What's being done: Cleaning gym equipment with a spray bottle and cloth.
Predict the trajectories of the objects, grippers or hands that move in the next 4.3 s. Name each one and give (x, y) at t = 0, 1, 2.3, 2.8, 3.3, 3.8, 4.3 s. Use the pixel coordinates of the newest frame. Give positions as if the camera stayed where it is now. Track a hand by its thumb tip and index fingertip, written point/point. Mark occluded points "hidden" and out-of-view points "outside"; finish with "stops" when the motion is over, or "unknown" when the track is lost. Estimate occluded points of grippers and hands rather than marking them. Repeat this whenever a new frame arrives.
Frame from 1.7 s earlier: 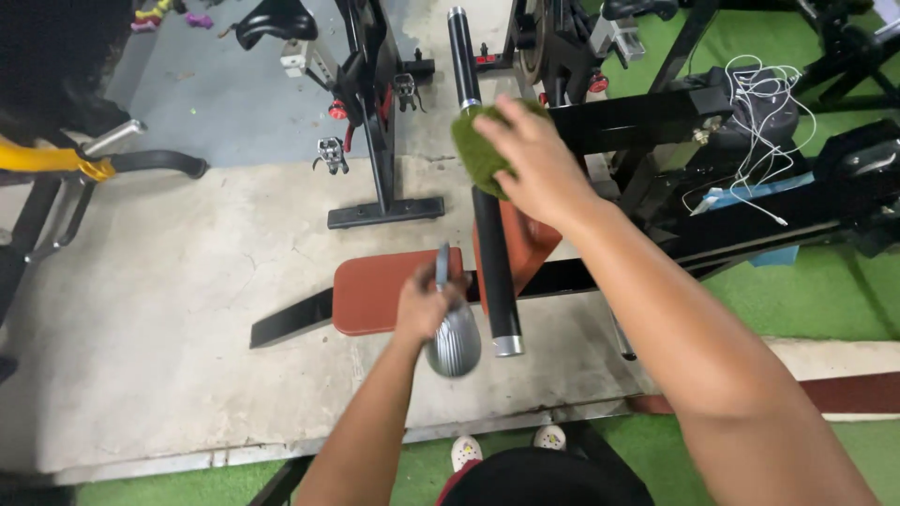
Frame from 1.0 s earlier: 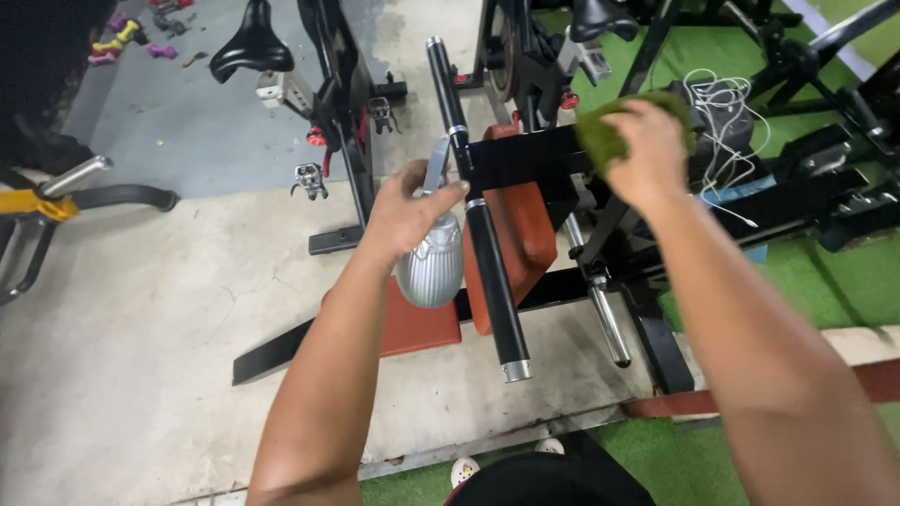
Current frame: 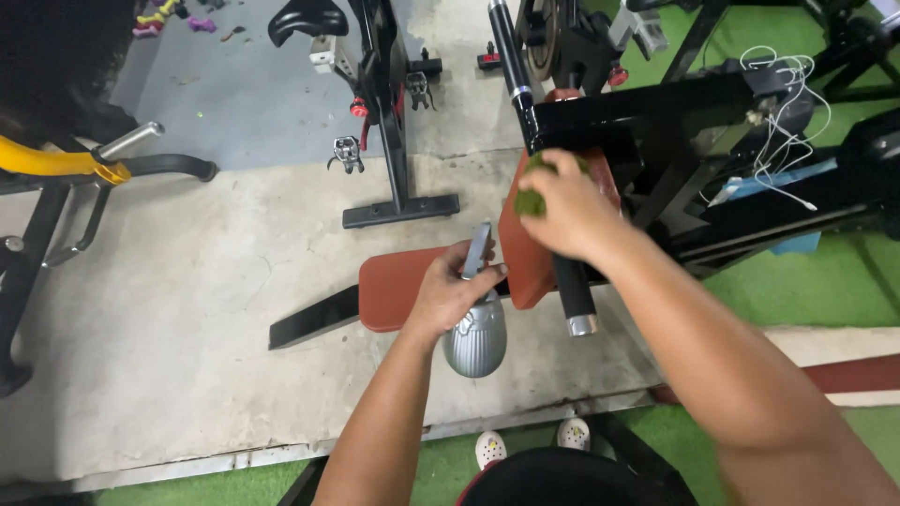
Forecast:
silver ribbed spray bottle: (475, 318) (495, 348) (578, 383) (538, 362) (529, 356) (533, 338) (515, 342)
olive green cleaning cloth: (541, 186) (534, 197) (555, 171) (592, 245) (606, 284) (581, 247) (533, 297)
left hand: (502, 272)/(491, 257) (518, 297)/(507, 276) (582, 330)/(553, 314) (552, 313)/(530, 293) (554, 314)/(539, 300) (543, 316)/(528, 295) (530, 314)/(519, 303)
right hand: (528, 222)/(525, 185) (519, 189)/(521, 169) (571, 143)/(569, 125) (595, 255)/(572, 257) (617, 271)/(610, 263) (555, 261)/(579, 249) (525, 293)/(528, 291)

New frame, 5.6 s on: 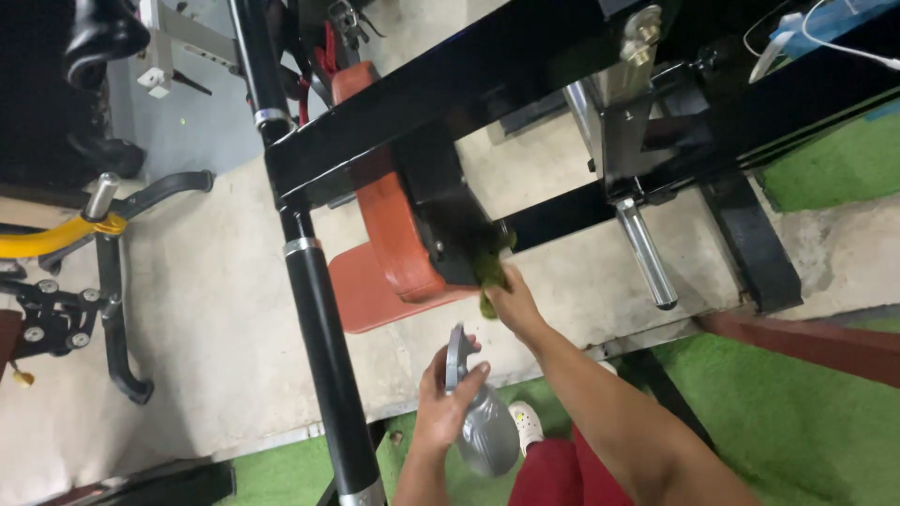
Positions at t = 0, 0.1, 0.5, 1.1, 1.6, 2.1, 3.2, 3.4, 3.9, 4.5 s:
silver ribbed spray bottle: (480, 413) (478, 426) (472, 430) (499, 393) (554, 357) (570, 336) (563, 298) (571, 291) (528, 262) (480, 252)
olive green cleaning cloth: (491, 275) (488, 290) (472, 273) (497, 284) (562, 224) (539, 235) (572, 202) (571, 185) (482, 178) hidden
left hand: (483, 369)/(472, 344) (481, 379)/(467, 352) (474, 383)/(463, 357) (505, 350)/(494, 332) (559, 316)/(546, 307) (577, 297)/(564, 289) (573, 259)/(552, 257) (576, 252)/(557, 250) (524, 223)/(503, 223) (473, 212)/(454, 213)
right hand: (486, 289)/(483, 271) (484, 296)/(482, 279) (474, 298)/(471, 265) (493, 294)/(490, 274) (551, 240)/(567, 221) (546, 270)/(534, 250) (584, 228)/(576, 212) (566, 215)/(558, 194) (509, 208)/(496, 203) (442, 201)/(418, 186)

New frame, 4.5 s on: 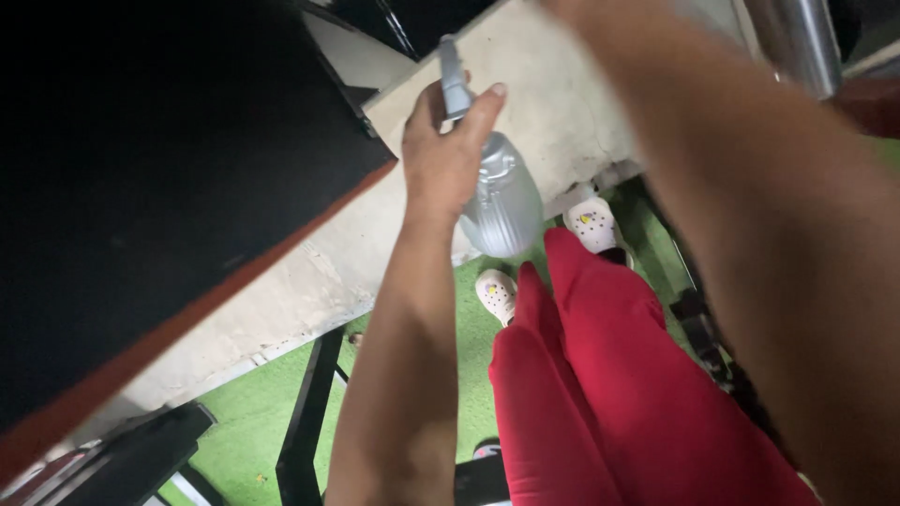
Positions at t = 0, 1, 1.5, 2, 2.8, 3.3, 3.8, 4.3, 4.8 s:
silver ribbed spray bottle: (491, 176) (510, 297) (489, 313) (483, 421) outside outside (137, 369) (162, 284) (185, 238)
olive green cleaning cloth: hidden outside outside outside hidden outside (132, 281) (438, 122) (862, 203)
left hand: (497, 92)/(463, 80) (504, 228)/(477, 178) (481, 236)/(454, 177) (487, 326)/(465, 242) unknown
right hand: (454, 45)/outside (458, 58)/outside (437, 66)/outside outside unknown

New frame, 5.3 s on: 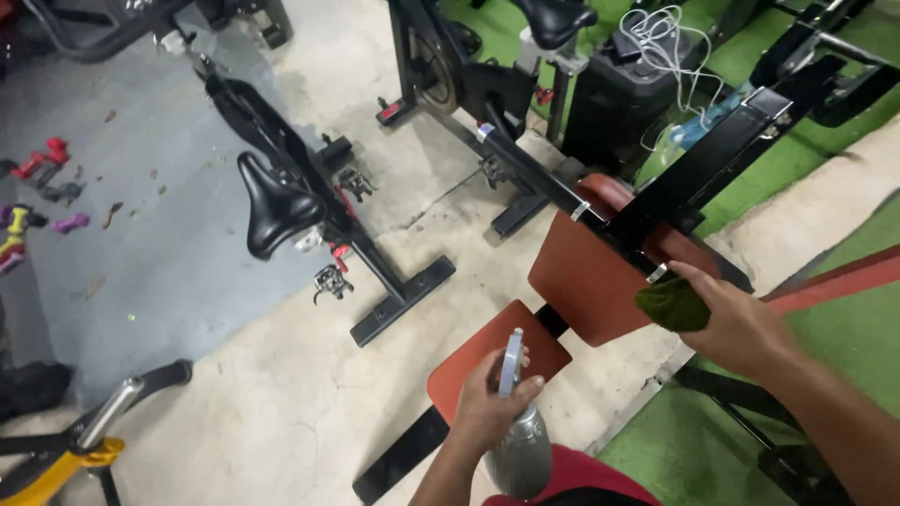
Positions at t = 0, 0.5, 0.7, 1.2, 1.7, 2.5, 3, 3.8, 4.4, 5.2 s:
silver ribbed spray bottle: (517, 433) (530, 343) (534, 315) (546, 283) (559, 281) (542, 302) (507, 303) (518, 324) (511, 339) (514, 321)
olive green cleaning cloth: (674, 302) (709, 224) (734, 188) (756, 179) (647, 218) (674, 261) (623, 201) (665, 200) (733, 237) (670, 319)
left hand: (539, 380)/(522, 354) (565, 302)/(556, 284) (574, 281)/(566, 264) (591, 248)/(587, 233) (601, 241)/(591, 230) (580, 267)/(574, 255) (545, 271)/(547, 260) (558, 293)/(556, 283) (547, 306)/(545, 293) (551, 296)/(553, 286)
right hand: (677, 332)/(675, 257) (711, 255)/(714, 193) (739, 223)/(739, 163) (766, 203)/(776, 146) (651, 255)/(664, 192) (678, 303)/(687, 263) (582, 223)/(591, 178) (624, 191)/(639, 162) (722, 250)/(751, 239) (665, 323)/(692, 308)

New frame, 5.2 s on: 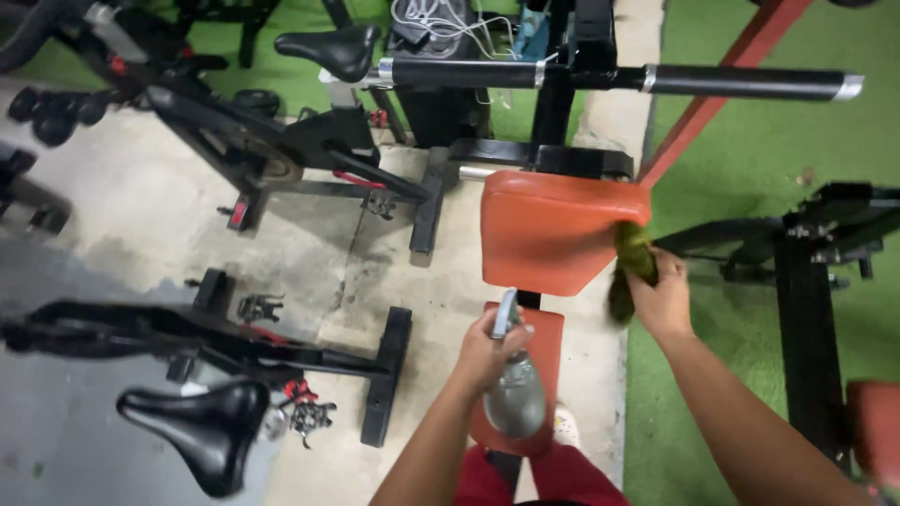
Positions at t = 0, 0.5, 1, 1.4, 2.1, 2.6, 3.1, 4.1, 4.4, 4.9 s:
silver ribbed spray bottle: (513, 379) (471, 383) (466, 361) (488, 381) (498, 403) (516, 386) (523, 395) (506, 396) (491, 396) (495, 393)
olive green cleaning cloth: (630, 267) (557, 182) (497, 255) (560, 223) (615, 267) (576, 291) (606, 292) (573, 313) (515, 298) (609, 242)
left hand: (527, 331)/(520, 317) (488, 338)/(486, 328) (493, 324)/(487, 308) (511, 345)/(505, 330) (517, 364)/(514, 345) (535, 354)/(532, 331) (544, 365)/(541, 343) (522, 368)/(516, 347) (504, 363)/(499, 347) (510, 356)/(503, 338)
right hand: (629, 274)/(640, 245) (535, 227)/(532, 189) (524, 271)/(511, 256) (549, 254)/(548, 243) (584, 285)/(602, 260) (555, 309)/(553, 282) (579, 301)/(613, 285) (591, 308)/(609, 303) (539, 286)/(528, 276) (618, 248)/(607, 231)

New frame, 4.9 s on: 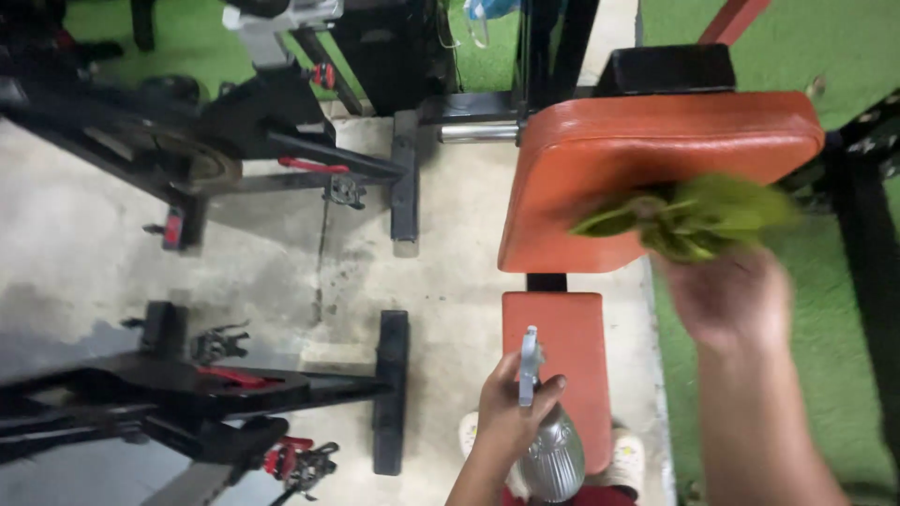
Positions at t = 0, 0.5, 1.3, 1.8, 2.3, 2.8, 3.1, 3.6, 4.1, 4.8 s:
silver ribbed spray bottle: (548, 437) (528, 412) (539, 414) (508, 408) (486, 413) (473, 422) (508, 440) (527, 424) (533, 438) (531, 488)
olive green cleaning cloth: (689, 218) (530, 233) (576, 226) (508, 211) (503, 185) (494, 235) (511, 309) (520, 267) (586, 275) (525, 271)
left hand: (560, 385)/(542, 357) (542, 359)/(523, 341) (551, 360)/(533, 345) (520, 353)/(505, 337) (498, 358)/(484, 344) (480, 373)/(467, 367) (514, 391)/(499, 380) (537, 384)/(519, 371) (539, 396)/(522, 385) (540, 444)/(520, 430)
right hand: (709, 226)/(682, 201) (541, 259)/(533, 250) (623, 236)/(617, 211) (590, 226)/(586, 212) (516, 196)/(529, 185) (492, 258)/(493, 250) (526, 326)/(519, 305) (531, 273)/(548, 260) (599, 300)/(605, 296) (514, 298)/(523, 274)

